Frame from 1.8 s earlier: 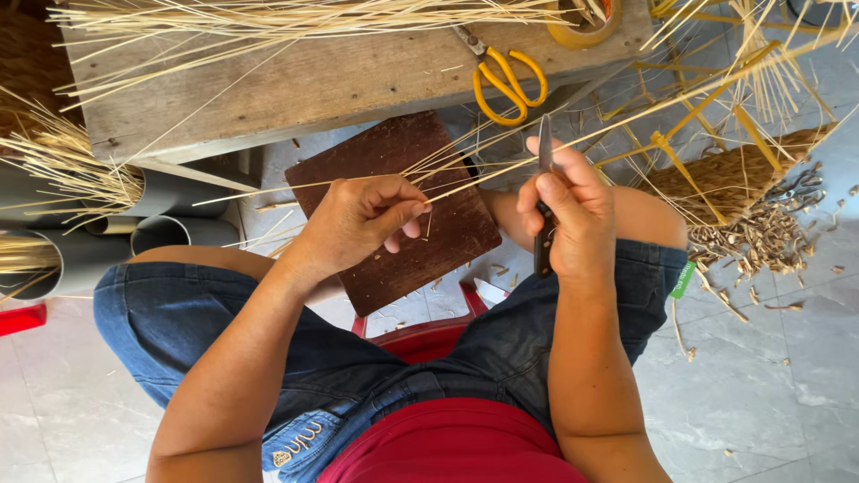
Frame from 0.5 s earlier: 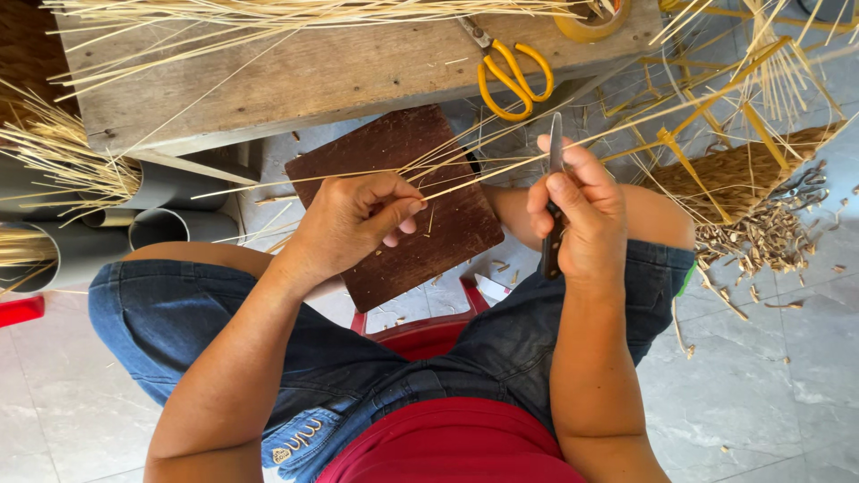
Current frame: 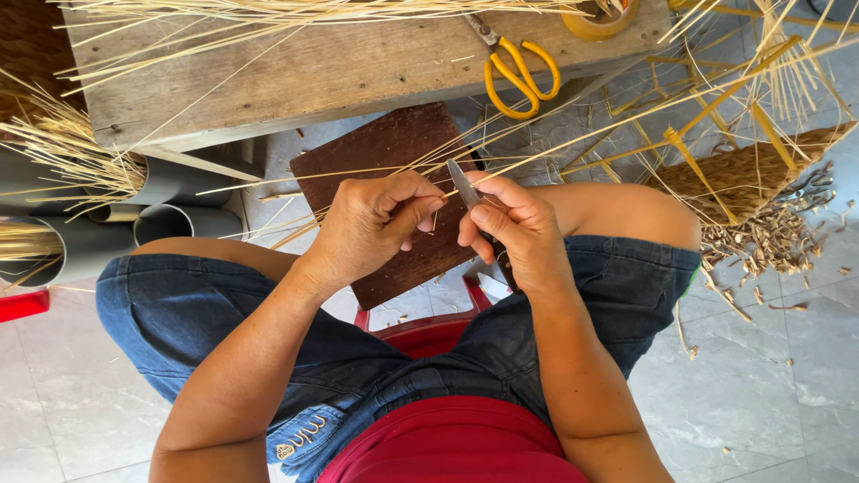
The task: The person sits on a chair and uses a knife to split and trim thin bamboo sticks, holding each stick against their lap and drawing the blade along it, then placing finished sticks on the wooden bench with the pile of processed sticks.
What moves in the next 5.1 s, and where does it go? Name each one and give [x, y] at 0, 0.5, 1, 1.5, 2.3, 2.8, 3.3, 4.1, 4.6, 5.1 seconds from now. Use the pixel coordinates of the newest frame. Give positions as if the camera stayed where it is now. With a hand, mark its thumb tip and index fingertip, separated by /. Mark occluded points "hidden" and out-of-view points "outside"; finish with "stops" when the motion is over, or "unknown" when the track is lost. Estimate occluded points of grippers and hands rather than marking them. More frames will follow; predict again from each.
black-handled knife: [483, 223] [506, 216] [525, 220] [623, 225] [583, 316] [540, 344] [441, 408] [505, 388] [430, 424] [437, 422]
thin bamboo stick: [644, 113] [644, 114] [655, 126] [590, 205] [612, 280] [616, 288] [582, 294] [574, 318] [480, 279] [436, 255]
left hand: [438, 205]/[440, 208] [439, 207]/[440, 207] [428, 230]/[430, 228] [327, 305]/[336, 293] [318, 410]/[330, 392] [358, 414]/[376, 385] [374, 422]/[386, 397] [374, 430]/[378, 422] [380, 426]/[395, 406] [371, 410]/[394, 401]
right hand: [478, 209]/[465, 178] [502, 198]/[489, 172] [521, 200]/[507, 173] [635, 198]/[627, 161] [588, 301]/[566, 256] [541, 334]/[515, 290] [435, 399]/[411, 356] [500, 371]/[475, 326] [426, 428]/[403, 362] [430, 420]/[412, 391]

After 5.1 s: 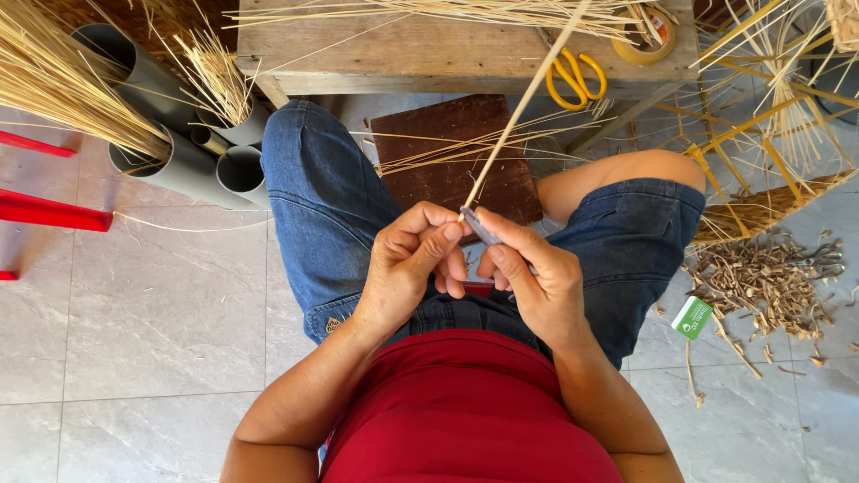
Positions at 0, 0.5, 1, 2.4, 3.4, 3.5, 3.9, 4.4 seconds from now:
black-handled knife: [499, 251] [523, 254] [511, 249] [524, 252] [536, 243] [550, 244] [533, 247] [545, 271]
thin bamboo stick: [534, 89] [556, 93] [585, 101] [636, 130] [637, 182] [627, 189] [629, 173] [603, 168]
left hand: [451, 226]/[466, 230] [455, 223]/[458, 217] [462, 229]/[466, 222] [425, 260]/[433, 270] [430, 251]/[443, 247] [422, 253]/[436, 249] [470, 249]/[479, 245] [455, 237]/[462, 227]
right hand: [491, 253]/[486, 216] [516, 251]/[532, 183] [505, 247]/[489, 209] [517, 245]/[504, 194] [534, 236]/[521, 206] [548, 233]/[537, 200] [532, 240]/[514, 215] [540, 266]/[558, 194]

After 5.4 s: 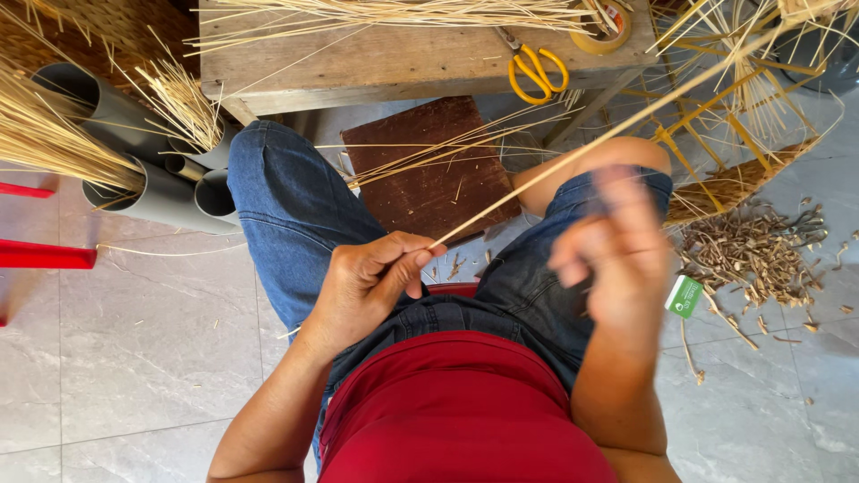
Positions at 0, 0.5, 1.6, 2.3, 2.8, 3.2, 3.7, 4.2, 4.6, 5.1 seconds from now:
black-handled knife: [600, 248] [503, 256] [492, 265] [612, 221] [499, 250] [657, 210] [588, 211] [613, 160] [563, 103] [543, 43]
thin bamboo stick: [558, 166] [561, 190] [560, 189] [523, 217] [530, 202] [454, 244] [454, 154] [445, 136] [436, 134] hidden
left hand: [428, 258]/[440, 250] [438, 260]/[450, 259] [428, 270]/[441, 268] [380, 275]/[391, 277] [402, 276]/[411, 269] [368, 278]/[377, 276] [366, 189]/[371, 177] [417, 138]/[423, 139] [427, 132]/[427, 124] [349, 25]/[345, 12]
right hand: [591, 224]/[606, 168] [495, 251]/[476, 229] [486, 258]/[469, 232] [613, 198]/[601, 168] [498, 245]/[481, 218] [670, 187]/[670, 151] [595, 187]/[585, 152] [621, 137]/[616, 117] [565, 76]/[554, 67] [537, 27]/[528, 19]

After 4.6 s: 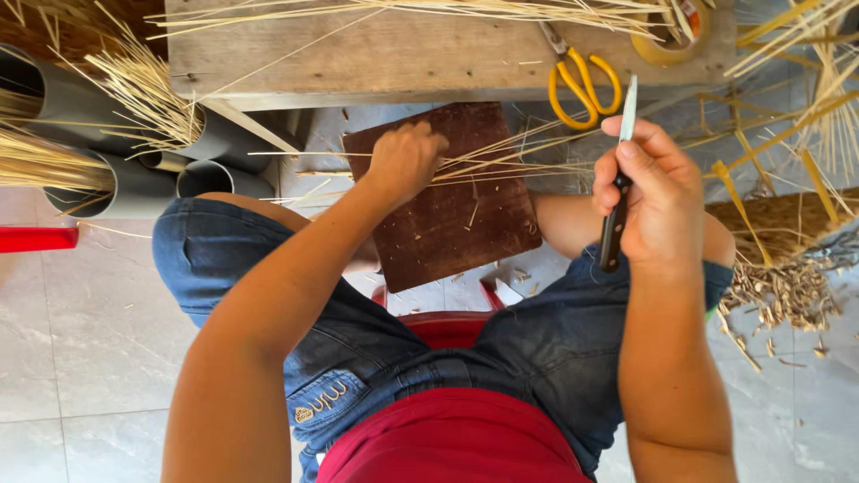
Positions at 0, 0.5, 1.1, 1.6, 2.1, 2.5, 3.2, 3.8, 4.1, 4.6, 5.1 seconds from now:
black-handled knife: [620, 174] [606, 91] [597, 132] [556, 149] [551, 142] [694, 119] [570, 161] [685, 130] [785, 143] [586, 154] [684, 143]
thin bamboo stick: hidden outside outside [466, 58] [573, 101] [553, 112] [537, 123] [530, 114] [480, 111] [529, 120] [534, 110]
left hand: [442, 159]/[443, 148] [355, 9]/outside outside [403, 90]/[410, 91] [483, 132]/[492, 129] [457, 131]/[464, 127] [455, 147]/[466, 152] [422, 139]/[439, 138] [413, 127]/[427, 125] [465, 141]/[475, 134] [447, 128]/[452, 123]
right hand: [629, 143]/[615, 124] [602, 68]/[590, 53] [592, 108]/[579, 94] [552, 135]/[548, 78] [548, 128]/[531, 101] [706, 96]/[701, 61] [568, 152]/[561, 99] [696, 105]/[712, 60] [820, 104]/[857, 61] [583, 135]/[584, 92] [695, 116]/[711, 72]

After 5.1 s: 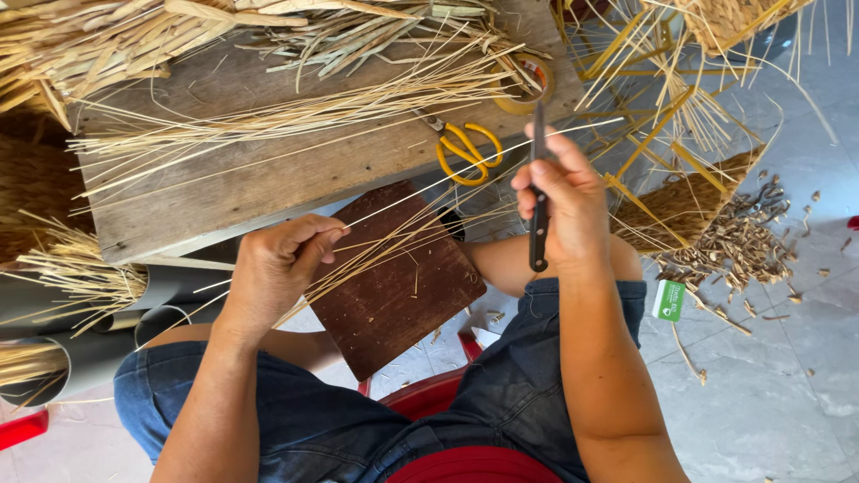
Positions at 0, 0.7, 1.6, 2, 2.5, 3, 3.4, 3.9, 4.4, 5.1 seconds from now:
black-handled knife: [540, 186] [478, 215] [611, 174] [484, 220] [527, 200] [629, 177] [476, 225] [464, 232] [587, 192] [428, 268]
thin bamboo stick: [407, 199] [423, 204] [363, 205] [427, 207] [414, 208] [363, 205] [387, 225] [403, 223] [318, 164] [381, 210]
left hand: [338, 235]/[343, 229] [363, 239]/[367, 231] [323, 236]/[335, 237] [353, 247]/[365, 244] [346, 246]/[356, 236] [325, 232]/[332, 226] [367, 239]/[371, 233] [371, 242]/[375, 234] [279, 194]/[279, 198] [264, 188]/[268, 197]
right hand: [536, 165]/[536, 129] [470, 204]/[461, 165] [617, 147]/[626, 113] [475, 207]/[466, 170] [522, 178]/[522, 139] [641, 150]/[659, 111] [464, 211]/[456, 172] [452, 216]/[440, 187] [598, 159]/[602, 132] [423, 273]/[396, 220]

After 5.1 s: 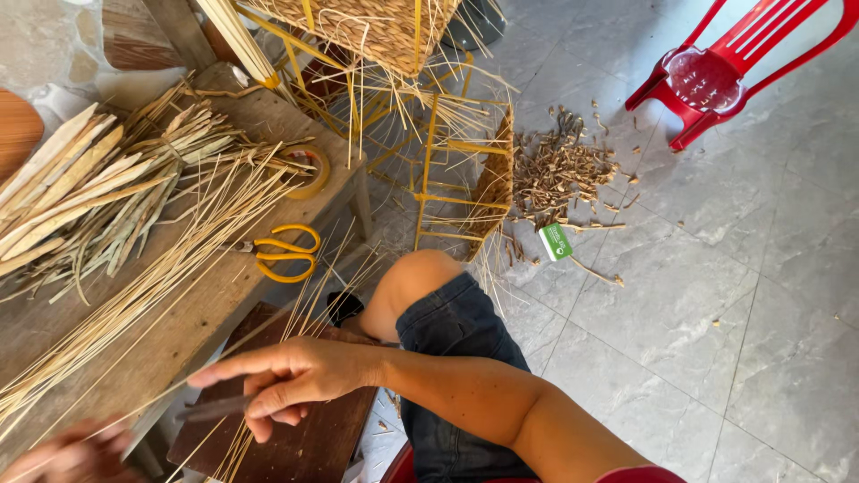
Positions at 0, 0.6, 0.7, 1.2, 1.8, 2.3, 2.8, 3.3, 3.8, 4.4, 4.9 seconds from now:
black-handled knife: [262, 400] [289, 331] [277, 349] [308, 317] [393, 230] [287, 352] [364, 253] [334, 306] [319, 307] [416, 214] [406, 228]
thin bamboo stick: [201, 372] [285, 270] [279, 280] [261, 314] [225, 352] [253, 344] [237, 356] [205, 352] [247, 344] [229, 372] [265, 367]
left hand: [66, 435]/[78, 439] [203, 391]/[191, 373] [201, 383]/[195, 365] [218, 393]/[217, 379] [156, 436]/[162, 422] [217, 405]/[220, 392] [184, 431]/[188, 417] [174, 423]/[181, 412] [198, 425]/[200, 412] [204, 417]/[201, 410] [255, 391]/[251, 389]
right hand: [256, 409]/[201, 382] [280, 327]/[246, 303] [271, 349]/[237, 328] [294, 310]/[268, 291] [380, 208]/[373, 179] [278, 356]/[248, 326] [353, 237]/[341, 213] [317, 299]/[293, 259] [303, 300]/[283, 283] [411, 193]/[407, 173] [397, 204]/[390, 182]

